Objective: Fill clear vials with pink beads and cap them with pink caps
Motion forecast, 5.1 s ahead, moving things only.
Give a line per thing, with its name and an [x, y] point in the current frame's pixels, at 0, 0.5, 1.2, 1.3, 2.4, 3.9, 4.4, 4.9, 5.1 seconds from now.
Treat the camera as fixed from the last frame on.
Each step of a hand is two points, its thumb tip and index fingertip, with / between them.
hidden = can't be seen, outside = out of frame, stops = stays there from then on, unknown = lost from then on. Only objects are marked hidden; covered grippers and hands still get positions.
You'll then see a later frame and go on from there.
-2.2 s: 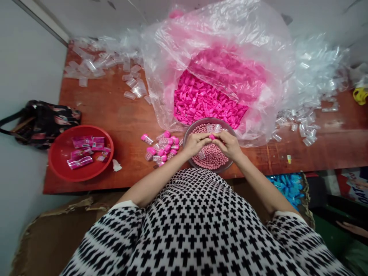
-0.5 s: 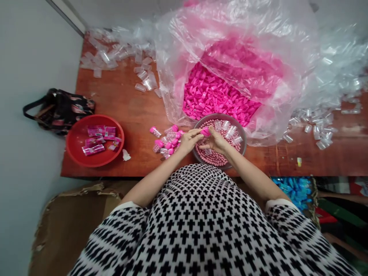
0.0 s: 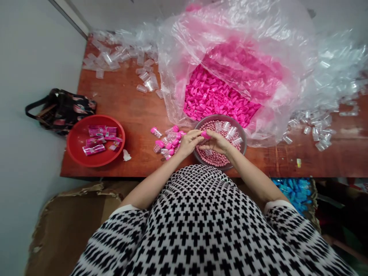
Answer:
clear plastic vial: [201, 136] [208, 141] [205, 145] [204, 145] [204, 146] [202, 147] [203, 148] [180, 135] [176, 133]
pink flip cap: [205, 134] [213, 140] [210, 143] [209, 143] [209, 144] [208, 143] [208, 146] [186, 132] [182, 130]
left hand: [204, 137]/[206, 134] [209, 139]/[212, 136] [205, 144]/[209, 141] [204, 144]/[208, 141] [206, 148]/[209, 143] [203, 145]/[205, 141] [203, 146]/[206, 143] [181, 134]/[183, 130] [178, 133]/[179, 130]
right hand: [206, 131]/[202, 134] [212, 134]/[207, 137] [208, 137]/[202, 141] [209, 137]/[202, 142] [210, 147]/[207, 144] [213, 136]/[201, 143] [206, 142]/[204, 144] [216, 142]/[213, 144] [213, 150]/[215, 150]

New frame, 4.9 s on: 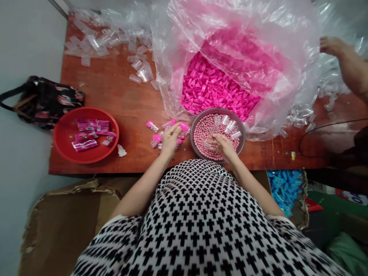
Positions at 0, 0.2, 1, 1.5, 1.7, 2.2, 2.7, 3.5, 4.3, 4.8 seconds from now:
clear plastic vial: [178, 129] [174, 127] [158, 119] stops
pink flip cap: [184, 126] [180, 124] [162, 114] stops
clear plastic vial: [208, 144] [210, 145] [205, 144] [210, 136] [212, 135] [214, 133] [210, 127] [212, 108] [219, 126] [224, 142]
pink flip cap: hidden hidden hidden hidden hidden hidden [230, 96] [220, 105] [223, 124] [227, 142]
left hand: [181, 127]/[182, 123] [177, 126]/[178, 123] [201, 136]/[203, 131] [210, 136]/[211, 131] [211, 136]/[213, 132] [213, 136]/[215, 133] [211, 128]/[212, 127] [214, 110]/[215, 107] [219, 128]/[220, 125] [226, 144]/[228, 142]
right hand: [217, 136]/[214, 138] [213, 145]/[215, 145] [205, 145]/[205, 144] [212, 139]/[213, 131] [216, 138]/[213, 130] [217, 136]/[216, 136] [230, 94]/[229, 96] [223, 108]/[222, 104] [222, 129]/[218, 121] [230, 146]/[225, 142]

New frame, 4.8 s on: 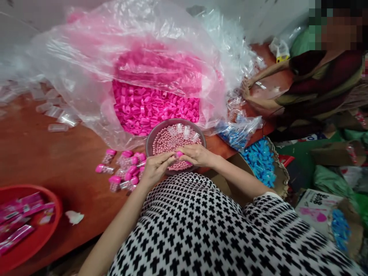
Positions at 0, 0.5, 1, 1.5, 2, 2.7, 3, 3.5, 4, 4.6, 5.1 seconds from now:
clear plastic vial: [174, 156] [176, 149] [175, 148] [171, 146] [173, 150] [135, 151] [139, 148] stops
pink flip cap: [179, 154] [179, 147] [177, 146] [176, 143] [175, 146] [140, 152] [127, 155] stops
clear plastic vial: hidden hidden hidden hidden hidden [172, 135] [173, 141] [165, 147] [165, 151] [166, 147] [154, 146]
left hand: [175, 158]/[178, 154] [170, 156]/[174, 151] [165, 157]/[170, 151] [160, 154]/[162, 147] [158, 152]/[163, 147] [127, 158]/[128, 152] [147, 157]/[149, 152] [147, 163]/[148, 157] [162, 149]/[163, 143] [162, 152]/[162, 148] [152, 147]/[154, 143]
right hand: [179, 159]/[175, 155] [175, 156]/[166, 148] [169, 157]/[161, 147] [172, 139]/[165, 145] [160, 143]/[159, 149] [168, 133]/[174, 129] [171, 133]/[171, 130] [163, 148]/[163, 148] [166, 150]/[161, 141] [169, 148]/[171, 146] [161, 96]/[162, 98]

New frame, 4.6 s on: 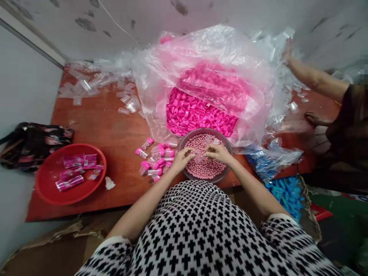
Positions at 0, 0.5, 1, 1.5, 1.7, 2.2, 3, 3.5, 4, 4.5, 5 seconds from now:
clear plastic vial: [199, 153] [191, 150] [190, 142] [195, 148] [196, 152] [192, 152] [193, 155] [151, 147] [155, 153] stops
pink flip cap: hidden [206, 104] [209, 104] [200, 146] [200, 149] [198, 148] [198, 153] [156, 145] stops
clear plastic vial: hidden hidden hidden hidden hidden hidden hidden [205, 138] [204, 139] [199, 145] [195, 151]
left hand: [195, 156]/[195, 152] [190, 149]/[190, 145] [188, 142]/[189, 138] [197, 151]/[199, 146] [198, 154]/[200, 150] [193, 152]/[195, 146] [193, 153]/[196, 150] [153, 146]/[154, 141] [180, 149]/[182, 144] [190, 154]/[191, 149] [197, 154]/[197, 151]
right hand: [203, 155]/[204, 153] [206, 106]/[205, 108] [206, 106]/[206, 104] [199, 149]/[197, 146] [201, 155]/[201, 154] [209, 155]/[203, 147] [195, 149]/[192, 152] [200, 119]/[199, 118] [204, 134]/[205, 135] [199, 143]/[202, 144] [199, 153]/[195, 148]

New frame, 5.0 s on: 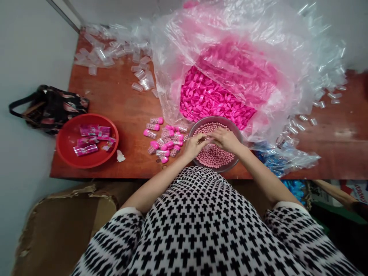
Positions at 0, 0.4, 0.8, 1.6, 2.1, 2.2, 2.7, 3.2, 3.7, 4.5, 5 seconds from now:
clear plastic vial: [208, 138] [202, 137] [203, 137] [207, 138] [200, 132] [200, 131] [198, 124] [207, 128] [213, 135] [206, 139] [204, 138]
pink flip cap: hidden hidden hidden hidden [216, 97] [215, 96] [223, 102] [213, 126] [219, 131] [211, 138] [211, 136]
left hand: [209, 141]/[208, 138] [190, 142]/[191, 138] [201, 141]/[201, 133] [206, 141]/[208, 136] [200, 134]/[202, 131] [200, 134]/[202, 131] [198, 125]/[201, 123] [206, 125]/[207, 122] [210, 137]/[213, 132] [209, 138]/[211, 136] [206, 137]/[208, 133]
right hand: [210, 141]/[207, 135] [204, 138]/[202, 140] [206, 140]/[206, 137] [216, 133]/[213, 128] [216, 98]/[215, 98] [214, 97]/[214, 97] [219, 101]/[220, 102] [215, 131]/[213, 128] [217, 138]/[217, 128] [209, 143]/[210, 139] [221, 136]/[216, 134]

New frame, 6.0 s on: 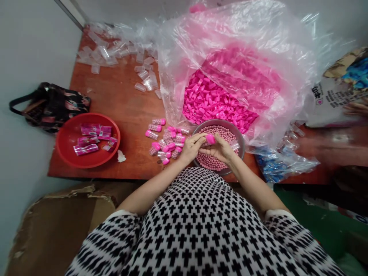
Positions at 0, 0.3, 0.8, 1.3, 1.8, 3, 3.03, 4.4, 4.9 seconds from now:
clear plastic vial: [205, 140] [207, 141] [179, 134] hidden hidden hidden hidden hidden hidden
pink flip cap: [210, 139] [212, 140] [185, 132] hidden hidden hidden hidden hidden hidden
clear plastic vial: hidden hidden hidden [213, 139] [210, 145] [207, 141] [208, 141] [200, 135] [206, 133]
pink flip cap: hidden hidden hidden hidden hidden hidden hidden [219, 99] [218, 126]
left hand: [205, 138]/[209, 135] [208, 139]/[212, 137] [180, 132]/[183, 129] [201, 140]/[203, 136] [205, 136]/[206, 134] [206, 143]/[207, 137] [207, 143]/[209, 138] [202, 135]/[203, 132] [208, 135]/[209, 130]
right hand: [213, 135]/[206, 137] [212, 136]/[209, 139] [204, 130]/[200, 131] [214, 140]/[217, 137] [215, 150]/[214, 147] [208, 144]/[208, 140] [209, 144]/[209, 140] [219, 98]/[220, 98] [216, 128]/[219, 125]

